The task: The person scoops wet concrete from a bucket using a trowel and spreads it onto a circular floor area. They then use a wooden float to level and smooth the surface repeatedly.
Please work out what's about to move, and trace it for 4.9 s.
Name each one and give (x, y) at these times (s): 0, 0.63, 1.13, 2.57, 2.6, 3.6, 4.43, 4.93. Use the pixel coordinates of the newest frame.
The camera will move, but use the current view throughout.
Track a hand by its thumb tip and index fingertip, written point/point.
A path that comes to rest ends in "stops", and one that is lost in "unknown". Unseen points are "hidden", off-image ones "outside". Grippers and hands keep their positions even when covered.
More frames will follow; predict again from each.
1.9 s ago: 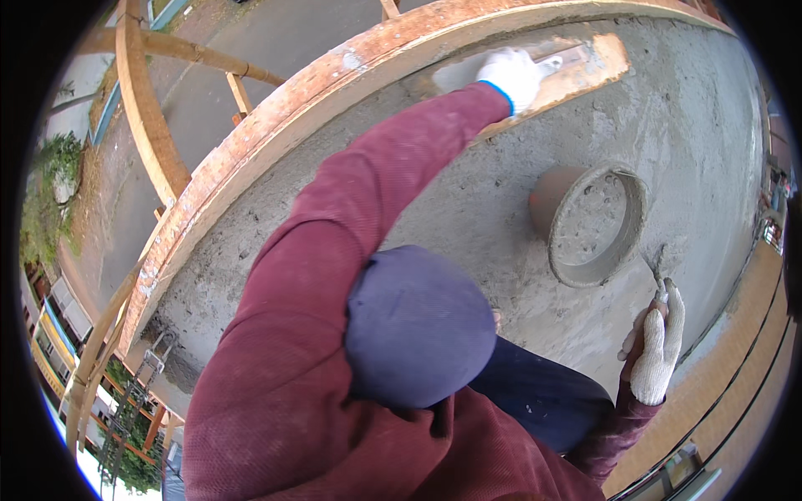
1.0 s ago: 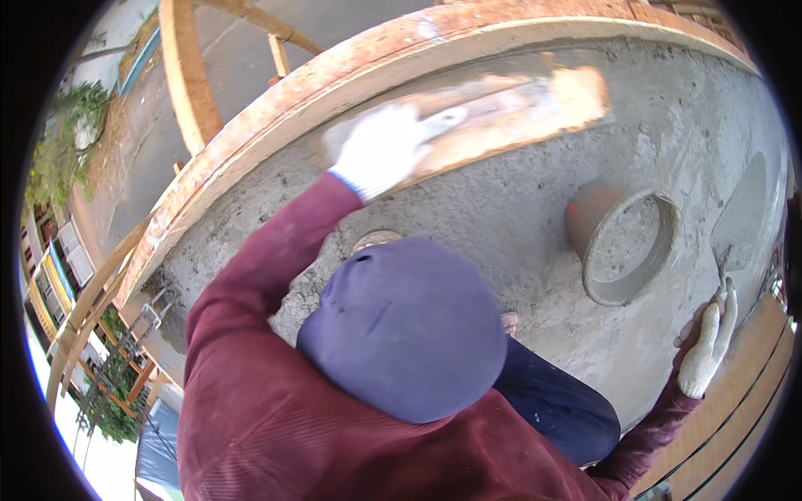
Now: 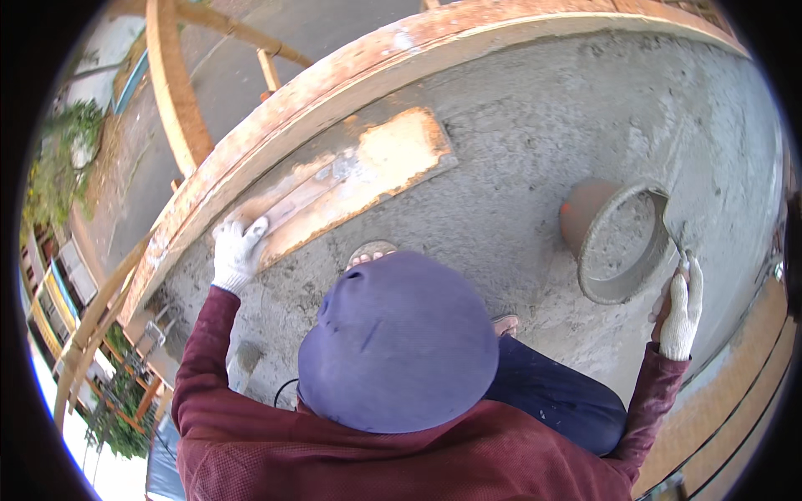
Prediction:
wooden float: (332, 185) (550, 96) (586, 89) (293, 211) (288, 217) (549, 102) (348, 164) (659, 120)
pointed metal trowel: (679, 244) (703, 264) (712, 280) (674, 240) (670, 230) (674, 290) (677, 230) (695, 301)
left hand: (262, 240)/(267, 221) (517, 110)/(549, 85) (566, 93)/(580, 82) (251, 248)/(240, 222) (234, 262)/(224, 240) (535, 104)/(563, 82) (297, 213)/(280, 185) (665, 108)/(677, 80)
right hand: (680, 275)/(685, 258) (694, 299)/(700, 280) (705, 312)/(709, 294) (672, 269)/(679, 245) (669, 264)/(677, 239) (669, 319)/(677, 302) (671, 275)/(679, 254) (682, 332)/(690, 315)

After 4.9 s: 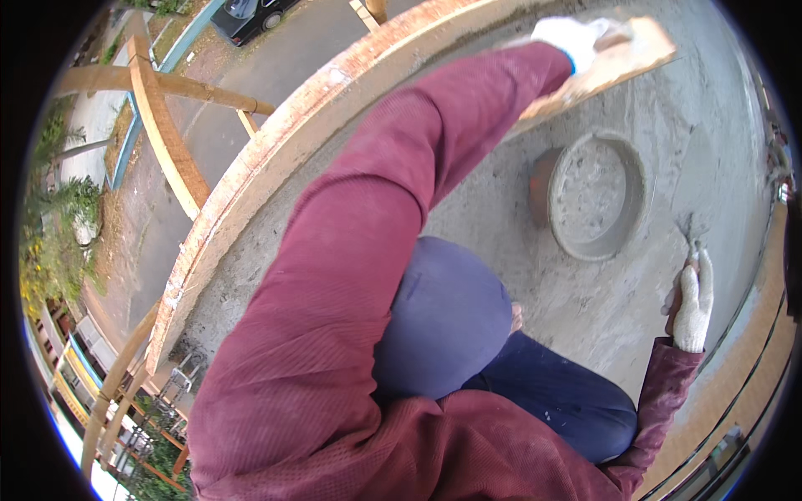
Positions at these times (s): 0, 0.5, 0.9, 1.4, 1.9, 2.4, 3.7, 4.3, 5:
wooden float: (595, 69) (493, 48) (376, 52) (408, 35) (408, 31) (397, 38) outside outside outside
pointed metal trowel: (693, 229) (647, 153) (566, 68) (658, 191) (655, 191) (738, 206) (716, 286) (689, 239) (693, 236)
right hand: (690, 264)/(695, 246) (652, 217)/(657, 183) (604, 134)/(608, 121) (661, 207)/(661, 191) (647, 240)/(649, 219) (728, 213)/(726, 210) (700, 299)/(700, 298) (689, 266)/(688, 269) (687, 263)/(688, 265)

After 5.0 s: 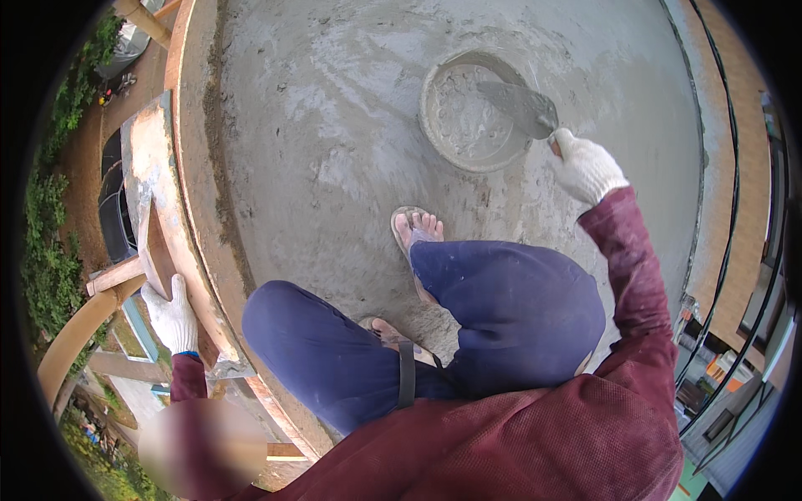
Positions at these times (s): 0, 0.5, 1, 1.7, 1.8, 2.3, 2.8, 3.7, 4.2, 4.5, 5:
wooden float: (169, 238) (177, 235) (167, 234) (164, 232) (166, 234) (179, 240) (177, 246) (176, 212) (174, 208) (174, 211) (174, 221)
pointed metal trowel: (535, 118) (504, 139) (509, 139) (492, 144) (497, 145) (375, 129) (283, 114) (287, 14) outside (276, 11) (266, 75)
left hand: (174, 276)/(149, 276) (175, 270)/(149, 273) (173, 274)/(150, 274) (168, 276)/(148, 276) (166, 275)/(147, 278) (157, 278)/(151, 271) (160, 271)/(156, 270) (170, 277)/(158, 282) (175, 281)/(161, 286) (173, 278)/(160, 285) (169, 269)/(157, 274)
right hand: (553, 156)/(560, 146) (518, 166)/(520, 160) (520, 161)/(528, 159) (509, 193)/(505, 179) (510, 195)/(509, 181) (402, 174)/(402, 150) (314, 111)/(317, 96) (312, 12)/(315, 4) outside (316, 23)/(307, 14) (272, 87)/(281, 83)

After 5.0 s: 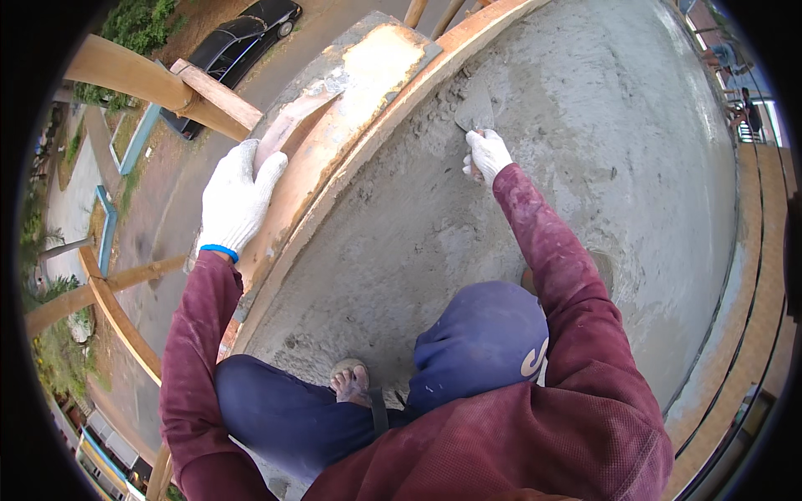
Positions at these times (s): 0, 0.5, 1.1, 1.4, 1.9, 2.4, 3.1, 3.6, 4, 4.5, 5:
wooden float: (326, 132) (314, 137) (329, 128) (323, 128) (328, 129) (327, 129) (331, 127) (329, 129) (319, 136) (306, 145) (331, 135)
pointed metal trowel: (474, 118) (449, 106) (472, 89) (485, 95) (477, 80) (506, 129) (517, 132) (510, 129) (443, 170) (424, 214) (424, 161)
right hand: (470, 132)/(473, 135) (434, 111)/(436, 118) (457, 103)/(462, 106) (471, 109)/(473, 110) (468, 90)/(473, 92) (515, 149)/(508, 142) (529, 165)/(533, 156) (516, 164)/(518, 153) (431, 198)/(440, 188) (410, 246)/(427, 229) (393, 182)/(408, 173)

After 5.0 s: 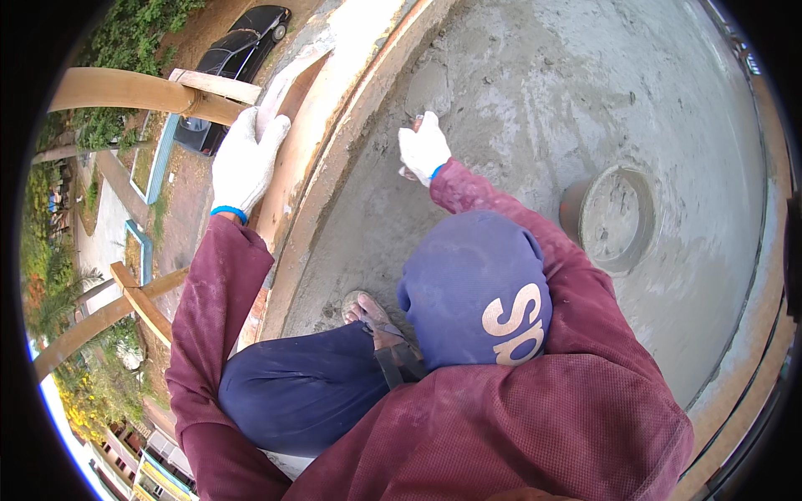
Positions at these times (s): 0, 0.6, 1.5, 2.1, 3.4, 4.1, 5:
wooden float: (323, 94) (315, 94) (273, 84) (288, 79) (272, 76) (275, 96) (287, 97)
pointed metal trowel: (426, 106) (410, 109) (538, 172) (616, 355) (590, 280) (659, 249) (660, 237)
left hand: (279, 120)/(258, 117) (281, 121)/(253, 111) (245, 115)/(227, 107) (251, 115)/(228, 107) (244, 112)/(225, 102) (243, 120)/(224, 111) (249, 128)/(226, 115)
right hand: (399, 132)/(414, 122) (379, 133)/(393, 126) (529, 220)/(526, 184) (603, 362)/(611, 361) (586, 305)/(584, 297) (654, 295)/(658, 282) (666, 279)/(668, 264)

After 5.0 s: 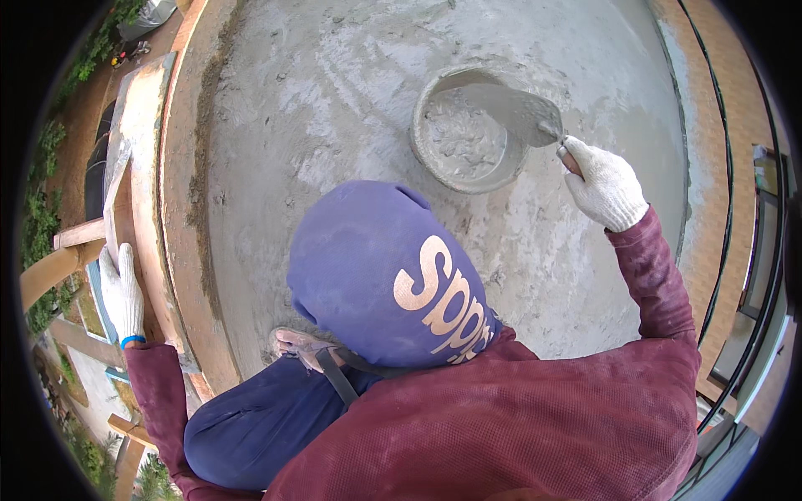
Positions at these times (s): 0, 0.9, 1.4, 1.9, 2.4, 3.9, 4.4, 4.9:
wooden float: (138, 200) (137, 207) (146, 200) (155, 188) (153, 185) (145, 195) (138, 197) (137, 204)
pointed metal trowel: (539, 123) (498, 155) (507, 151) (304, 29) (284, 43) (557, 123) (505, 137) (503, 149)
left hand: (123, 247)/(106, 245) (124, 248)/(109, 246) (130, 246)/(112, 245) (136, 239)/(117, 238) (137, 257)/(119, 255) (131, 249)/(113, 248) (128, 249)/(110, 249) (126, 251)/(106, 250)
right hand: (569, 162)/(563, 146) (526, 178)/(517, 170) (537, 187)/(530, 171) (334, 41)/(338, 34) (314, 27)/(311, 22) (592, 155)/(592, 139) (525, 163)/(527, 146) (532, 185)/(525, 172)

